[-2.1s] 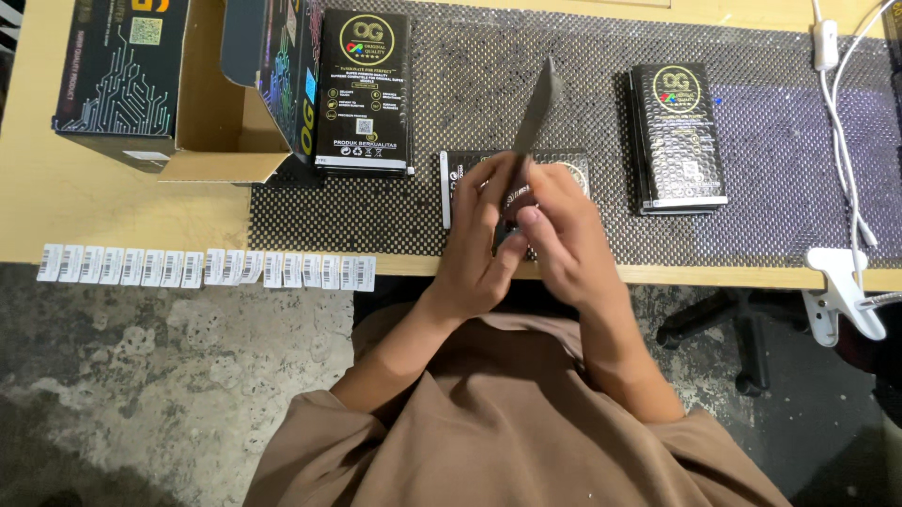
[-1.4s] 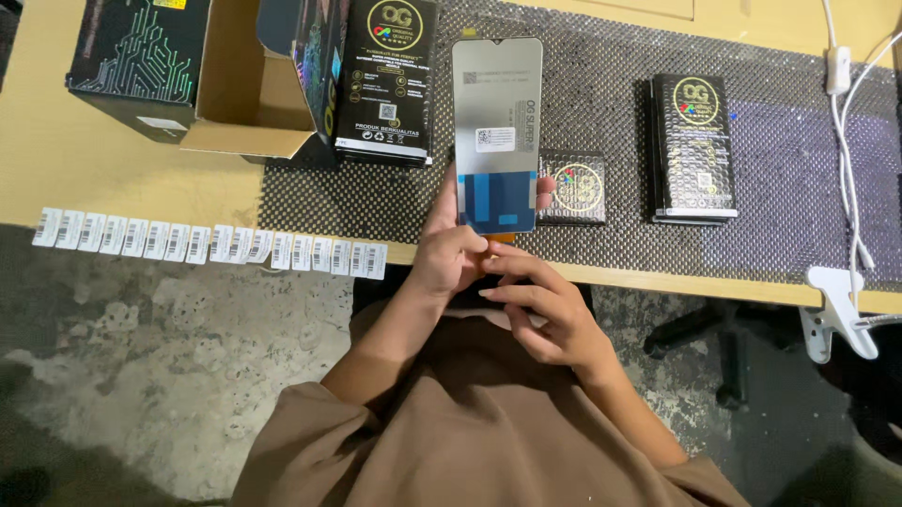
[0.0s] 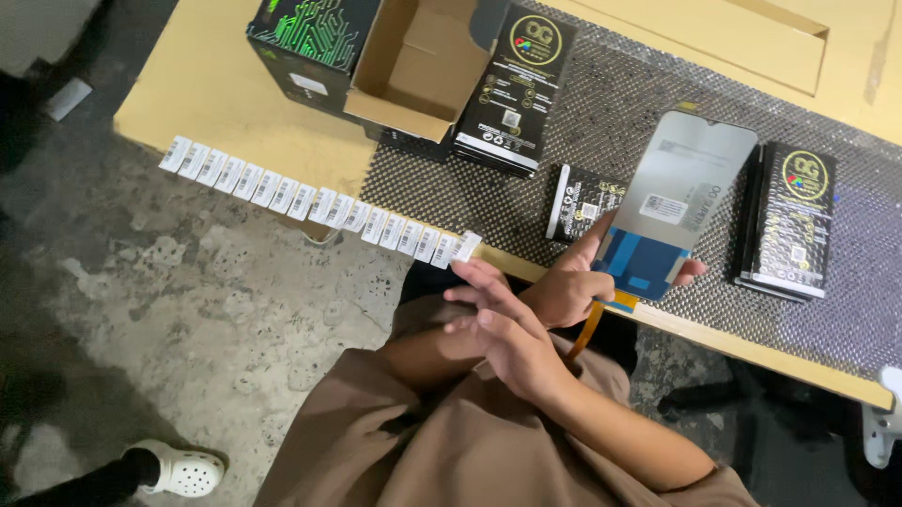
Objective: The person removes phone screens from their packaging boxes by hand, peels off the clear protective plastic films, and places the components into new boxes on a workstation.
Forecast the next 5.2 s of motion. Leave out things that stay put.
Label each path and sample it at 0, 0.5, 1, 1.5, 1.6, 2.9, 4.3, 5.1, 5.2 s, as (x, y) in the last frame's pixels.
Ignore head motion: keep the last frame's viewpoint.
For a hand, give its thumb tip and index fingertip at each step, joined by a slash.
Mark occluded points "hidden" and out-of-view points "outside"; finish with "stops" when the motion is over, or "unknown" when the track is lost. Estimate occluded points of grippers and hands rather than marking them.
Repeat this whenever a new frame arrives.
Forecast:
phone screen with orange flex cable: (674, 206) (659, 214) (652, 225) (647, 220) (650, 218) (639, 192) (768, 259) (868, 267) (868, 261)
white barcode sticker: (467, 246) (681, 234) (675, 211) (663, 202) (660, 201) (625, 178) hidden hidden hidden
black OG bubble sleeve: (592, 207) (592, 207) (592, 207) (592, 207) (592, 207) (592, 207) (631, 223) (658, 266) (674, 265)
left hand: (621, 305)/(661, 202) (608, 281)/(614, 216) (617, 282)/(630, 233) (615, 277)/(626, 232) (618, 277)/(634, 229) (608, 282)/(630, 209) (644, 287)/(667, 197) (643, 315)/(703, 228) (655, 313)/(709, 217)
right hand: (483, 321)/(459, 270) (701, 241)/(727, 222) (678, 211)/(712, 200) (667, 211)/(745, 189) (677, 207)/(767, 181) (754, 407)/(689, 360) (742, 306)/(753, 280) (821, 298)/(846, 288) (810, 293)/(836, 279)

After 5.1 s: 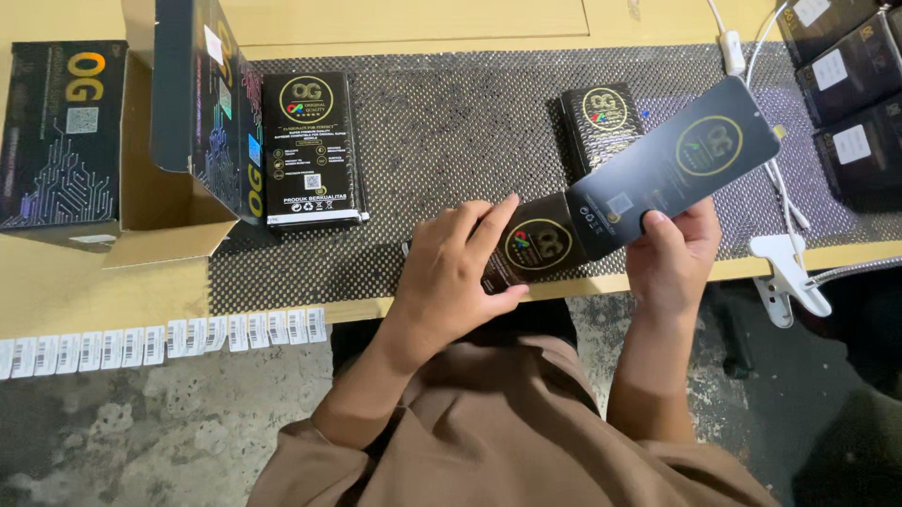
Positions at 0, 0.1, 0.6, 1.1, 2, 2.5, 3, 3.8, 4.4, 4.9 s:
phone screen with orange flex cable: (674, 166) (669, 162) (608, 184) (578, 192) hidden hidden hidden hidden hidden hidden
black OG bubble sleeve: (507, 245) (517, 239) (516, 233) (519, 228) (636, 140) (614, 143) stops
black OG bubble sleeve: (310, 148) (310, 148) (310, 148) (310, 148) (310, 148) (324, 168) (380, 192) (482, 225) (479, 239) (454, 217)
left hand: (516, 293)/(517, 199) (524, 288)/(514, 189) (531, 278)/(506, 182) (524, 274)/(500, 179) (426, 238)/(367, 170) (395, 244)/(346, 198) (369, 250)/(369, 229) (472, 269)/(434, 178) (462, 278)/(447, 198) (453, 254)/(409, 181)
right hand: (654, 208)/(669, 191) (642, 208)/(656, 188) (603, 234)/(589, 218) (584, 232)/(578, 200) (680, 166)/(690, 122) (630, 160)/(654, 133) (667, 150)/(682, 133) (563, 219)/(574, 220) (529, 251)/(528, 260) (601, 207)/(587, 217)

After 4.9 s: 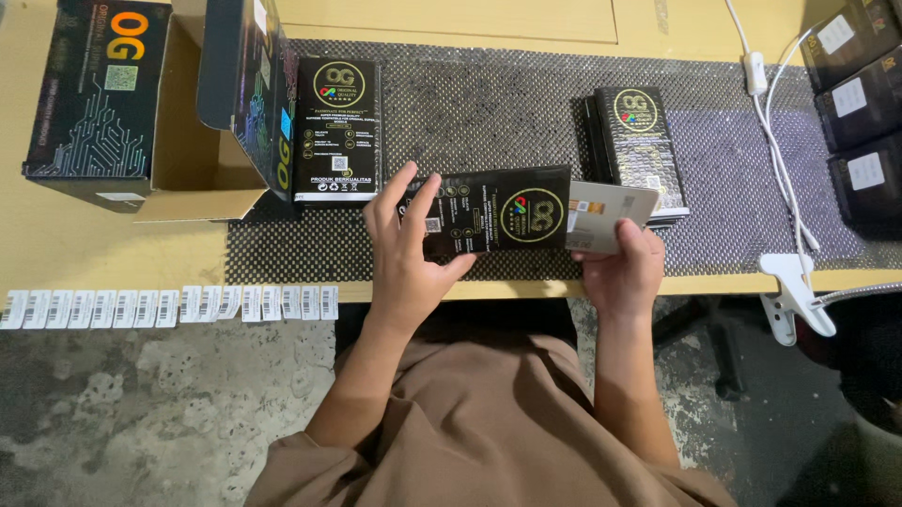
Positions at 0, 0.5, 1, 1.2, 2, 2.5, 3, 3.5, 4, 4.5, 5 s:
black OG bubble sleeve: (486, 213) (471, 194) (466, 229) stops
phone screen with orange flex cable: (606, 218) (661, 174) (565, 197) (573, 212) (494, 125) (491, 135) (496, 139) (503, 144) (503, 146) (503, 143) (505, 165)
left hand: (472, 252)/(440, 175) (477, 239)/(426, 174) (499, 264)/(469, 217) (458, 234)/(474, 216) (468, 173)/(493, 188) (462, 183)/(488, 164) (484, 241)/(496, 165) (489, 237)/(505, 168) (483, 238)/(495, 167) (492, 249)/(501, 169) (466, 211)/(509, 184)
right hand: (623, 217)/(608, 226) (710, 232)/(691, 222) (638, 173)/(625, 178) (618, 154)/(608, 179) (503, 239)/(492, 233) (499, 243)/(490, 241) (505, 244)/(497, 250) (507, 253)/(499, 258) (506, 255)/(503, 261) (500, 262)/(498, 267) (514, 256)/(504, 263)

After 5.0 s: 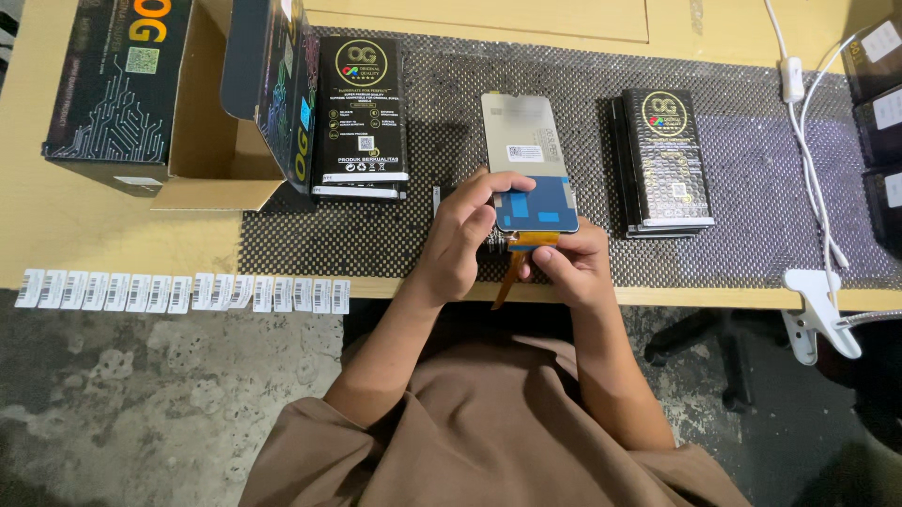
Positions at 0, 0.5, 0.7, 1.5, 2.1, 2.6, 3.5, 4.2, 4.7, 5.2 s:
phone screen with orange flex cable: (528, 162) (504, 137) (502, 127) (506, 124) (533, 149) (518, 144) (506, 137) (543, 126) (585, 158) (558, 183)
clear printed protective film: hidden hidden hidden hidden hidden hidden hidden hidden (585, 158) (558, 183)
left hand: (488, 208)/(532, 181) (490, 185)/(509, 170) (487, 186)/(506, 171) (488, 183)/(506, 155) (511, 233)/(488, 128) (510, 219)/(464, 129) (501, 219)/(457, 124) (523, 228)/(506, 158) (516, 259)/(498, 177) (519, 270)/(530, 255)
right hand: (532, 256)/(521, 262) (498, 258)/(492, 266) (484, 285)/(488, 300) (528, 336)/(518, 324) (521, 215)/(523, 199) (535, 243)/(521, 234) (512, 231)/(550, 176) (521, 227)/(550, 167) (599, 205)/(592, 160) (627, 120)/(634, 112)

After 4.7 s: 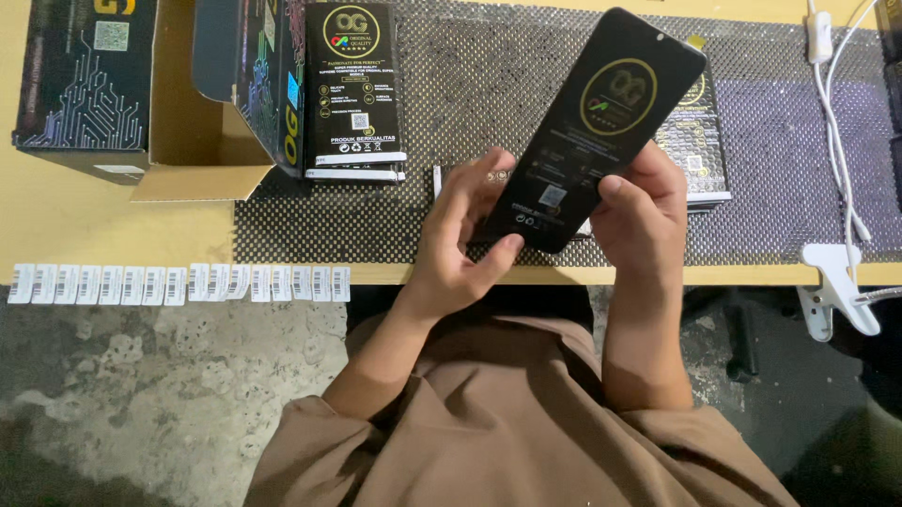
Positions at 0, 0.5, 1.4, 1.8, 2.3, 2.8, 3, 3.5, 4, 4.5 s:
phone screen with orange flex cable: (592, 131) (563, 159) (546, 138) (519, 127) (517, 130) (495, 125) (498, 125) (509, 126) (541, 141) (550, 151)
clear printed protective film: (592, 131) (563, 159) (524, 205) (493, 273) (474, 262) (445, 237) (442, 247) (460, 288) (555, 194) (556, 151)
left hand: (518, 242)/(498, 154) (522, 254)/(533, 237) (517, 251)/(514, 218) (515, 249)/(507, 215) (513, 253)/(480, 202) (474, 206)/(525, 220) (469, 238)/(504, 254) (495, 219)/(473, 209) (501, 232)/(506, 196) (504, 241)/(515, 199)
right hand: (607, 181)/(600, 133) (641, 88)/(648, 79) (533, 255)/(540, 253) (504, 358)/(503, 354) (458, 335)/(463, 346) (404, 323)/(399, 314) (391, 335)/(387, 335) (495, 364)/(488, 377) (677, 178)/(680, 170) (685, 117)/(675, 84)

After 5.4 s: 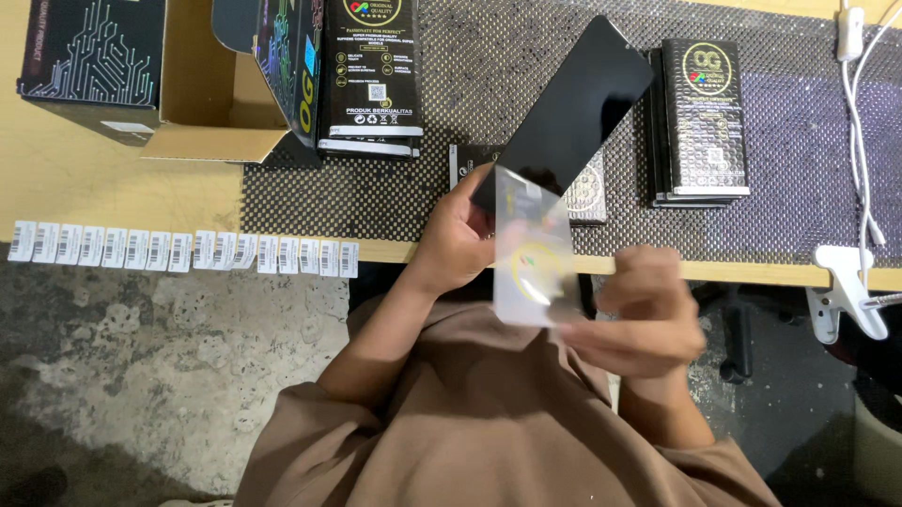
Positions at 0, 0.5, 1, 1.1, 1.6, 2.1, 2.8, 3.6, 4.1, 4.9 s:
phone screen with orange flex cable: (567, 124) (570, 139) (564, 135) (566, 137) (582, 161) (582, 157) (581, 153) (571, 151) (560, 132) (564, 121)
clear printed protective film: (533, 253) (611, 230) (620, 244) (617, 242) (611, 240) (607, 247) (590, 274) (586, 168) (563, 132) (564, 121)
left hand: (531, 236)/(519, 168) (522, 230)/(528, 179) (519, 233)/(517, 169) (518, 231)/(517, 169) (519, 245)/(532, 193) (507, 237)/(527, 199) (505, 240)/(521, 191) (513, 233)/(523, 193) (508, 219)/(519, 174) (514, 222)/(518, 171)
right hand: (565, 337)/(565, 336) (741, 259)/(737, 241) (729, 232)/(725, 229) (722, 222)/(722, 221) (721, 215)/(715, 213) (722, 224)/(715, 222) (691, 341)/(705, 325) (726, 167)/(732, 178) (660, 220)/(645, 220) (502, 266)/(501, 176)

